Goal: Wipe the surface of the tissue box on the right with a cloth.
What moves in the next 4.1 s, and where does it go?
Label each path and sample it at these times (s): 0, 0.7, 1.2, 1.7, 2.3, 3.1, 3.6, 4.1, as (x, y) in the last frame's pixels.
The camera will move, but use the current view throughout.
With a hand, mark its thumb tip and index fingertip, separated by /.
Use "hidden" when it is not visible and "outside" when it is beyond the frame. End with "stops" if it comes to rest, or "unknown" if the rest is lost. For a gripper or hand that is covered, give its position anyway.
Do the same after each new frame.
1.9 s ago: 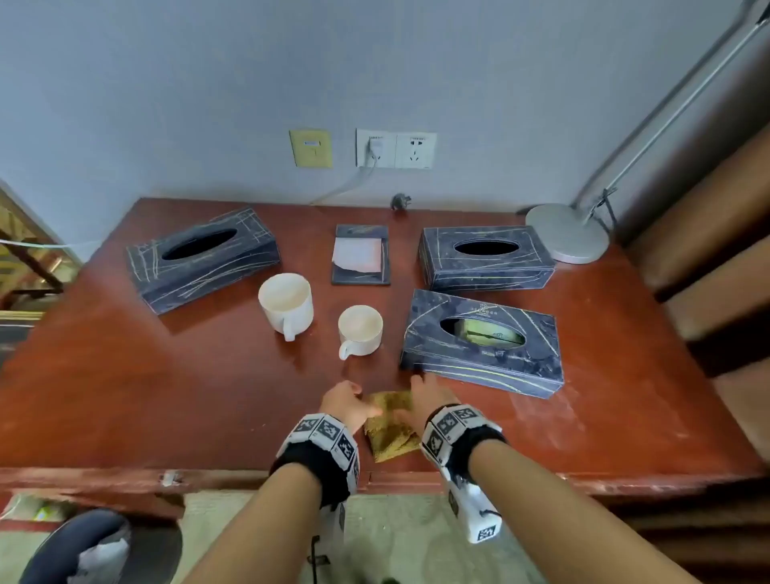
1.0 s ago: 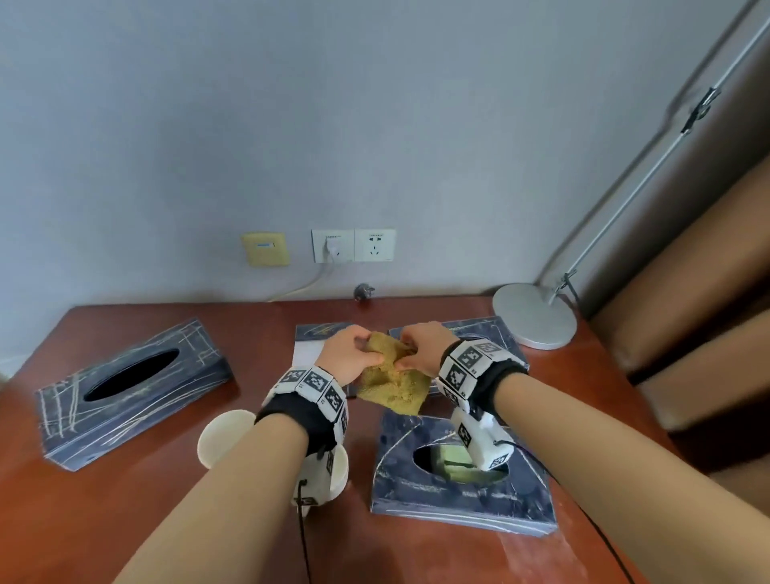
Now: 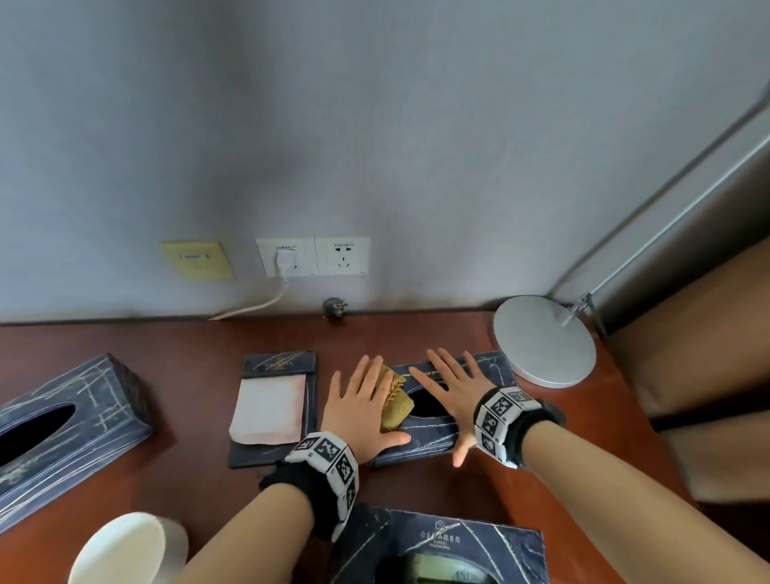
yellow cloth: (392, 400) (356, 345) (346, 396) (357, 342) (370, 336) (391, 343) (374, 343) (482, 338)
dark blue tissue box: (436, 407) (407, 377) (412, 378) (411, 378) (411, 377) (413, 375) stops
left hand: (408, 432)/(390, 366) (356, 351)/(362, 323) (340, 415)/(374, 385) (346, 360)/(371, 326) (350, 342)/(377, 311) (405, 379)/(377, 299) (359, 425)/(354, 329) (352, 426)/(347, 331)
right hand: (458, 460)/(412, 365) (413, 426)/(388, 336) (443, 421)/(424, 336) (443, 421)/(424, 336) (441, 421)/(422, 337) (399, 336)/(391, 308) (387, 366)/(363, 331) (493, 349)/(476, 319)

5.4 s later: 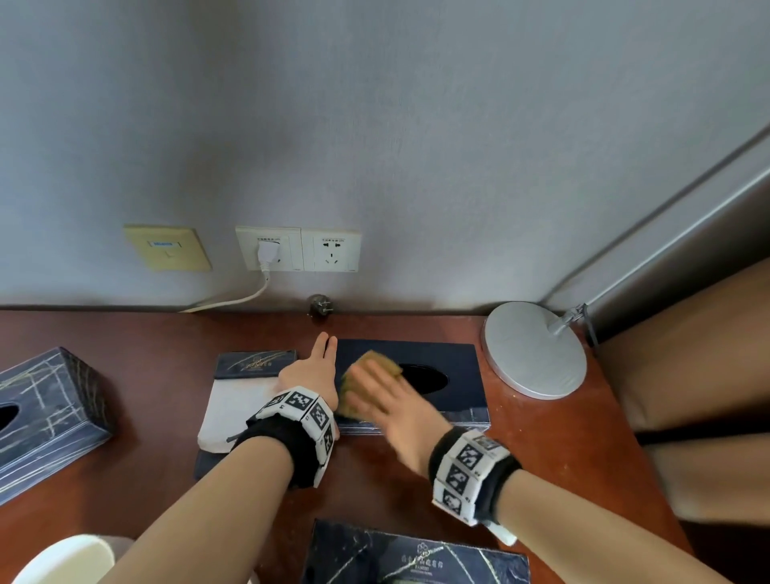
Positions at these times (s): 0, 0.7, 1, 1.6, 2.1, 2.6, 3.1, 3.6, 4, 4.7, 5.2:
yellow cloth: (368, 380) (450, 398) (477, 408) (486, 402) (511, 378) (506, 352) (489, 319) (340, 329) (359, 327) (382, 348) (402, 392)
dark blue tissue box: (411, 385) (404, 388) (403, 387) (402, 386) (415, 386) (415, 363) (411, 357) (411, 355) (407, 356) (408, 358) (402, 352)
left hand: (319, 403)/(330, 331) (319, 408)/(330, 332) (332, 434)/(332, 334) (335, 437)/(329, 339) (358, 433)/(343, 338) (343, 383)/(333, 306) (346, 368)/(330, 304) (294, 331)/(304, 304) (377, 328)/(378, 298) (357, 340)/(395, 310) (398, 386)/(429, 380)
right hand: (391, 434)/(358, 400) (487, 455)/(438, 390) (513, 482)/(457, 409) (471, 436)/(481, 371) (490, 386)/(492, 355) (488, 336)/(482, 324) (479, 312)/(471, 303) (333, 355)/(318, 315) (446, 376)/(443, 304) (457, 369)/(451, 308) (458, 368)/(451, 308)

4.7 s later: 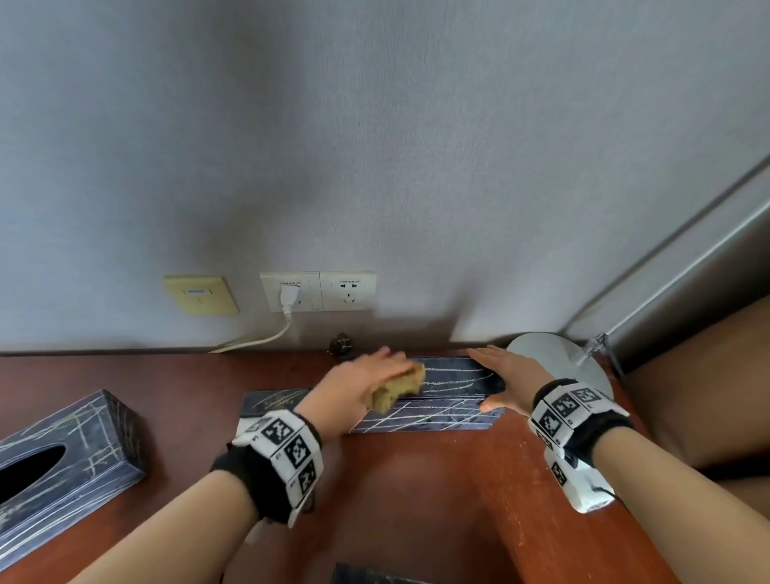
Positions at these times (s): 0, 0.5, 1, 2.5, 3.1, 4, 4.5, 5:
yellow cloth: (398, 385) (419, 429) (433, 372) (486, 402) (527, 419) (500, 373) (493, 358) (401, 318)
dark blue tissue box: (426, 394) (419, 388) (421, 392) (426, 392) (417, 392) (412, 369) (419, 378) (414, 378)
left hand: (374, 378)/(410, 348) (415, 424)/(446, 417) (421, 390)/(456, 360) (411, 403)/(416, 342) (493, 405)/(485, 334) (411, 376)/(411, 298) (394, 401)/(378, 317) (377, 369)/(385, 313)
right hand: (475, 404)/(466, 343) (476, 403)/(466, 342) (477, 408)/(475, 336) (477, 378)/(467, 355) (527, 388)/(525, 374) (489, 330)/(473, 324) (477, 312)/(462, 299) (362, 342)/(364, 342)

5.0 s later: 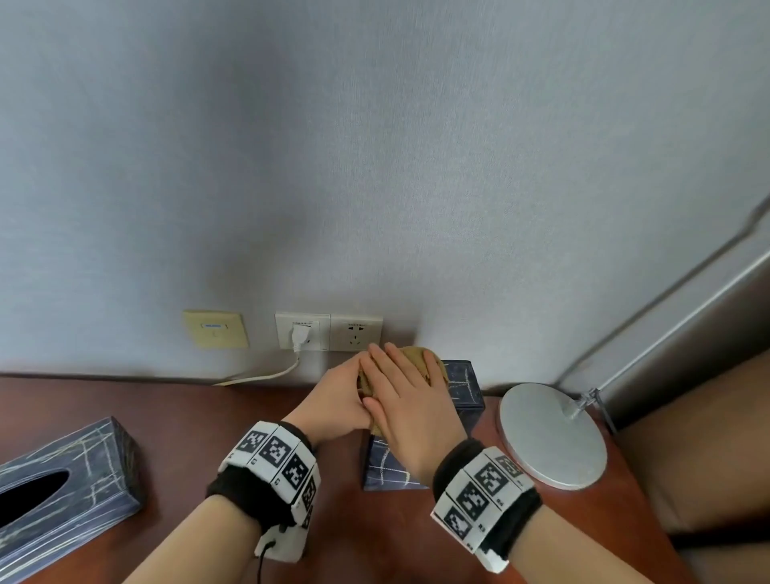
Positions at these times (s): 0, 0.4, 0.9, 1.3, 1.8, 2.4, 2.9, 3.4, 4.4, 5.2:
yellow cloth: (407, 364) (448, 373) (451, 382) (482, 386) (505, 463) (513, 459) (359, 433) (384, 436) (407, 431) (438, 408)
dark blue tissue box: (416, 421) (412, 426) (418, 424) (424, 423) (432, 422) (419, 432) (433, 448) (423, 452) stops
left hand: (381, 411)/(392, 358) (403, 432)/(398, 362) (398, 429)/(396, 362) (405, 430)/(401, 362) (489, 420)/(483, 345) (378, 429)/(365, 374) (354, 468)/(341, 421) (381, 424)/(386, 400) (408, 443)/(413, 401) (426, 414)/(443, 376)
right hand: (371, 385)/(370, 384) (416, 382)/(413, 380) (448, 357)/(432, 343) (477, 357)/(462, 350) (502, 426)/(489, 438) (509, 422)/(496, 428) (355, 425)/(351, 417) (441, 459)/(445, 391) (479, 476)/(472, 409) (479, 474)/(471, 407)

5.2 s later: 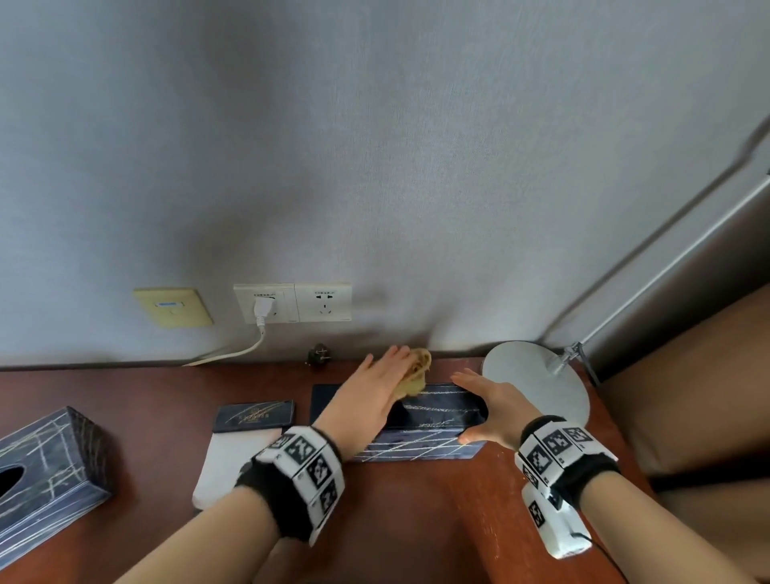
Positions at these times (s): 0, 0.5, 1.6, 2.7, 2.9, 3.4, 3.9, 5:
yellow cloth: (411, 374) (448, 410) (476, 410) (466, 426) (500, 430) (536, 396) (529, 375) (365, 355)
dark blue tissue box: (403, 421) (392, 415) (383, 424) (382, 418) (387, 420) (413, 399) (432, 397) (401, 406)
left hand: (399, 382)/(415, 341) (435, 419)/(453, 381) (472, 424)/(482, 376) (443, 445)/(460, 372) (452, 437)/(453, 367) (442, 403)/(437, 321) (418, 401)/(409, 313) (397, 408)/(373, 315)
right hand: (457, 437)/(449, 370) (459, 442)/(456, 360) (502, 427)/(485, 379) (472, 432)/(454, 388) (511, 425)/(492, 395) (549, 389)/(540, 369) (532, 367)/(519, 341) (357, 348)/(376, 358)

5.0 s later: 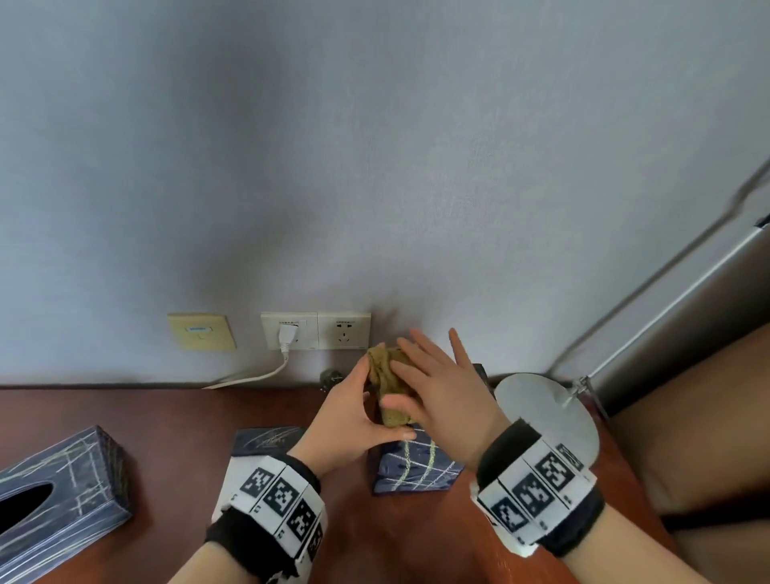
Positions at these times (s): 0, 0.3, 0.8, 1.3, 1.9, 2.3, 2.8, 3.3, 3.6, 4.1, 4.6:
yellow cloth: (390, 383) (392, 383) (510, 354) (482, 387) (497, 455) (485, 446) (492, 429) (478, 442) (457, 422) (338, 446) (364, 437)
dark blue tissue box: (421, 434) (425, 433) (431, 427) (429, 427) (428, 431) (386, 412) (406, 461) (396, 464) (394, 462) (387, 461) (397, 462)
left hand: (420, 435)/(397, 345) (415, 438)/(384, 338) (413, 437)/(389, 340) (416, 434)/(396, 338) (473, 419)/(459, 341) (369, 387)/(340, 328) (344, 427)/(340, 427) (330, 417)/(314, 412) (329, 427)/(310, 409) (308, 450)/(317, 403) (380, 454)/(380, 413)
right hand: (385, 377)/(398, 386) (391, 405)/(390, 390) (521, 362)/(507, 340) (485, 396)/(471, 369) (501, 438)/(491, 427) (482, 432)/(474, 415) (487, 417)/(478, 400) (468, 424)/(461, 416) (454, 416)/(448, 403) (336, 442)/(336, 391) (459, 512)/(439, 411)

